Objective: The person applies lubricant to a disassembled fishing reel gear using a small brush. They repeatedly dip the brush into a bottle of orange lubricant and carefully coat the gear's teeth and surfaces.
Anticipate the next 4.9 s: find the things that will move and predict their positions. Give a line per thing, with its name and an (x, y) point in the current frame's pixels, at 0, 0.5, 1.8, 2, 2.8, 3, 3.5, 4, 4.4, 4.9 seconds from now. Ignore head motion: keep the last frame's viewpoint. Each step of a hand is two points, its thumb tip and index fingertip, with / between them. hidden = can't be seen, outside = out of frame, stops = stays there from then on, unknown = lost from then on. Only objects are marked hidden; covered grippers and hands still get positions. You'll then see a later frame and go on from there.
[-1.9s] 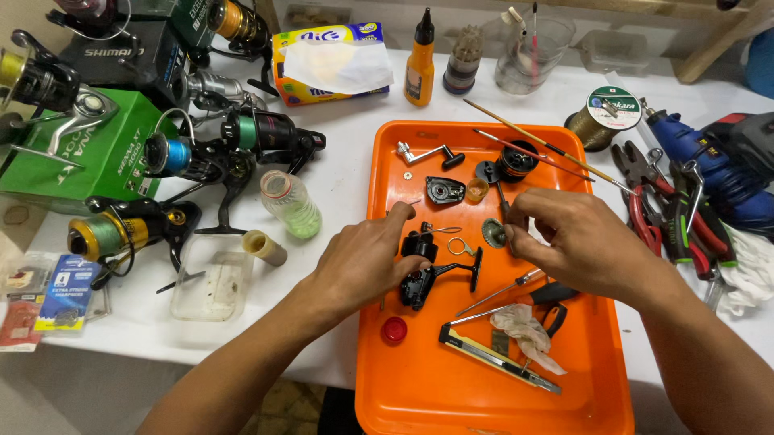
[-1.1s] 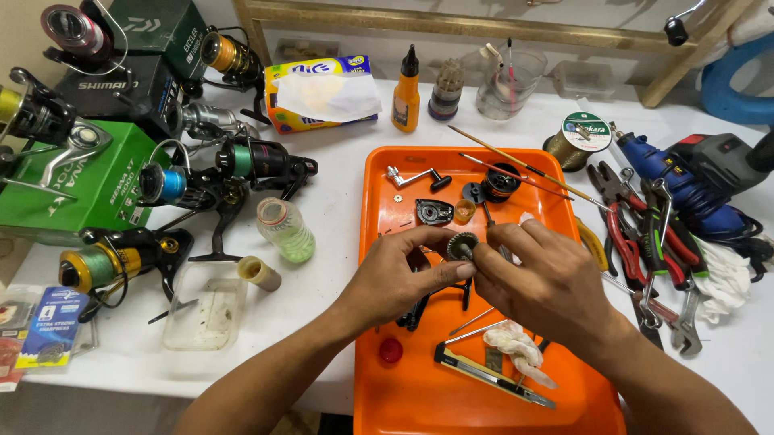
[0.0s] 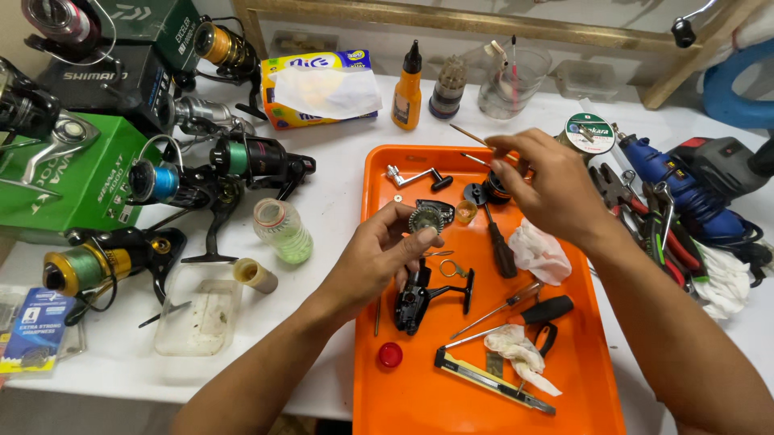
round metal reel gear: (424, 221) (396, 203) (425, 246) (424, 246) (421, 241) (424, 244) (423, 242) (423, 240) (434, 245) (432, 247)
orange lubricant bottle with black nozzle: (408, 94) (405, 89) (477, 164) (476, 163) (481, 149) (451, 82) (404, 99) stops
small red-handled brush: (486, 164) (486, 164) (486, 164) (486, 164) (486, 164) (486, 164) (486, 164) (486, 164) (520, 167) (506, 140)
left hand: (433, 232)/(432, 226) (393, 203)/(398, 213) (429, 240)/(432, 243) (429, 240)/(434, 243) (433, 243)/(423, 246) (436, 250)/(419, 249) (433, 249)/(423, 247) (437, 245)/(414, 250) (446, 263)/(426, 249) (435, 245)/(426, 253)
right hand: (493, 162)/(492, 145) (399, 99)/(409, 94) (495, 143)/(476, 147) (493, 147)/(472, 149) (481, 168)/(469, 122) (438, 102)/(438, 73) (397, 115)/(405, 97) (519, 156)/(522, 149) (538, 178)/(540, 178) (570, 202)/(558, 181)

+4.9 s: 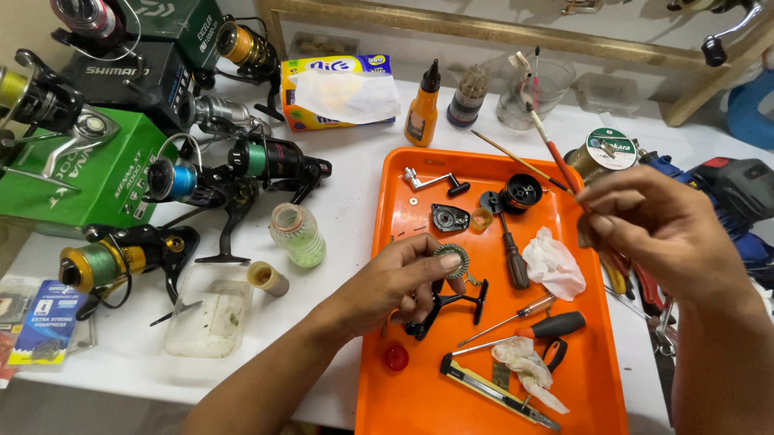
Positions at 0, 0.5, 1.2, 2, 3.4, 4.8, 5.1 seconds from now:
small red-handled brush: (568, 176) (611, 243) (561, 276) (574, 281) (575, 293) (572, 304) (554, 315)
left hand: (455, 259)/(444, 267) (456, 260)/(441, 264) (460, 266)/(440, 268) (473, 284)/(447, 279) (476, 288)/(446, 274) (464, 270)/(451, 271) (458, 262)/(443, 268)
right hand: (594, 223)/(583, 200) (608, 243)/(579, 239) (524, 275)/(511, 264) (535, 276)/(515, 264) (539, 286)/(520, 278) (533, 296)/(518, 287) (521, 312)/(499, 299)

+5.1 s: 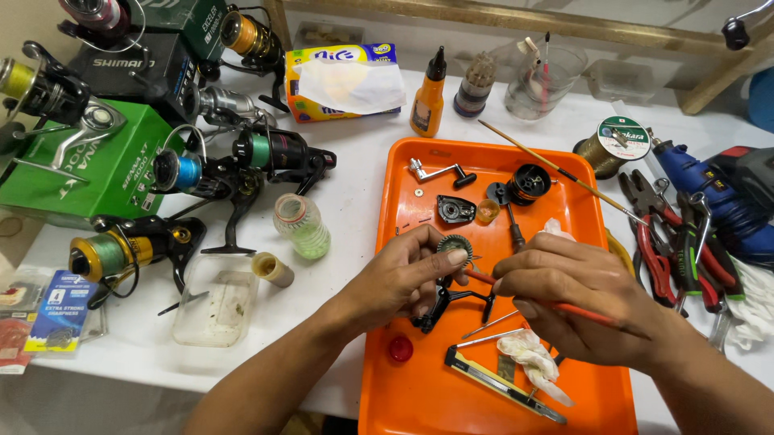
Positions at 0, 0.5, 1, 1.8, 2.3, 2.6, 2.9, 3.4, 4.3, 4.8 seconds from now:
small red-handled brush: (556, 304) (553, 265) (521, 197) (569, 214) (572, 211) (561, 223) (531, 225) (511, 232) (575, 259) (553, 310)
left hand: (462, 253)/(446, 259) (463, 255)/(446, 258) (461, 248)/(447, 257) (446, 237)/(450, 253) (449, 245)/(455, 255) (456, 251)/(448, 259) (459, 253)/(459, 254) (469, 267)/(444, 259) (469, 269)/(445, 255) (456, 243)/(443, 252)
right hand: (523, 303)/(502, 290) (520, 265)/(509, 265) (493, 216)/(492, 215) (539, 221)/(528, 213) (542, 219)/(527, 212) (525, 228)/(516, 225) (496, 235)/(497, 236) (484, 239)/(476, 238) (536, 255)/(521, 254) (523, 300)/(512, 291)

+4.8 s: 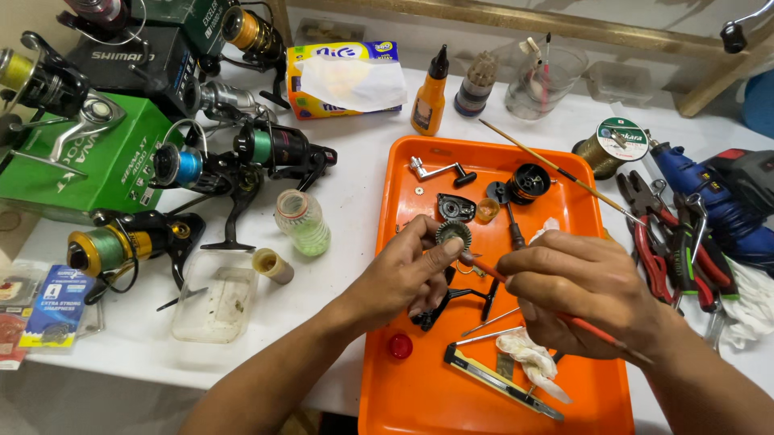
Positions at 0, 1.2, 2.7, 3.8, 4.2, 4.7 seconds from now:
small red-handled brush: (556, 307) (586, 267) (608, 212) (616, 264) (602, 298) (584, 307)
left hand: (458, 241)/(445, 250) (464, 245)/(447, 240) (463, 254)/(447, 241) (475, 273)/(459, 232) (451, 248)/(453, 240) (445, 249)/(454, 247)
right hand: (527, 297)/(516, 288) (557, 258)/(540, 248) (596, 205)/(586, 211) (590, 254)/(568, 258) (577, 286)/(561, 270) (558, 298)/(537, 273)

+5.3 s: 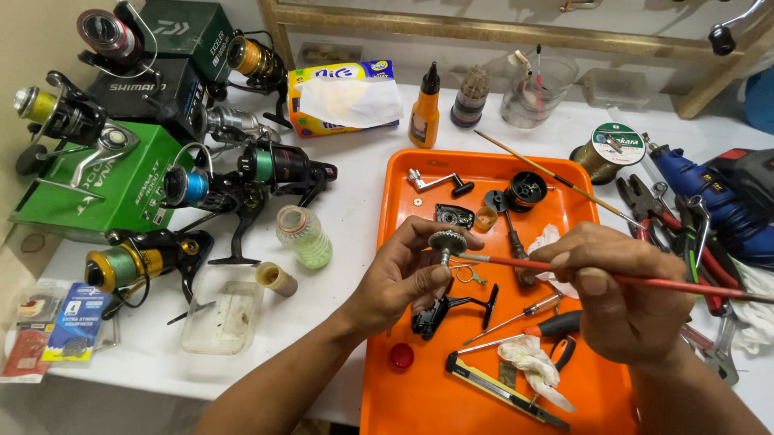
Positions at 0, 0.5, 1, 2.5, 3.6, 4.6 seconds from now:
round metal reel gear: (447, 243) (449, 247) (446, 250) (456, 257) (441, 228) (431, 233)
small red-handled brush: (605, 277) (611, 288) (584, 275) (611, 284) (566, 300) (521, 317)
left hand: (446, 269)/(453, 242) (459, 279)/(453, 238) (450, 269)/(443, 231) (466, 287)/(455, 240) (429, 244)/(445, 231) (443, 249)/(435, 231)
right hand: (590, 272)/(560, 259) (589, 278)/(557, 269) (556, 270)/(534, 259) (615, 280)/(593, 268) (555, 298)/(532, 275) (501, 306)/(500, 293)

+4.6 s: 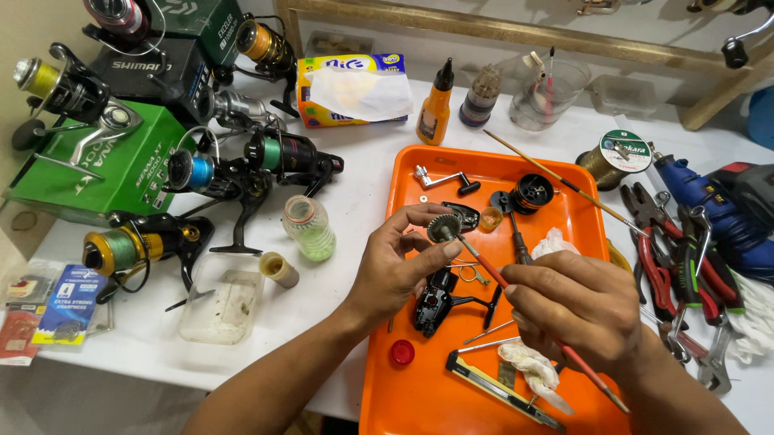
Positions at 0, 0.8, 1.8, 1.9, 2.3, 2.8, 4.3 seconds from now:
round metal reel gear: (444, 230) (434, 216) (456, 242) (458, 246) (463, 254) (477, 276) (479, 278)
small red-handled brush: (537, 318) (648, 185) (621, 302) (621, 299) (625, 284) (630, 272) (639, 302)
left hand: (455, 246)/(446, 228) (435, 232)/(435, 221) (469, 266)/(457, 224) (467, 263)/(459, 227) (467, 265)/(462, 238) (465, 272)/(475, 263) (464, 275)/(479, 270)
right hand: (517, 305)/(515, 292) (635, 171)/(619, 185) (601, 293)/(571, 283) (594, 287)/(570, 280) (613, 268)/(584, 268) (624, 262)/(595, 261) (625, 288)/(598, 290)

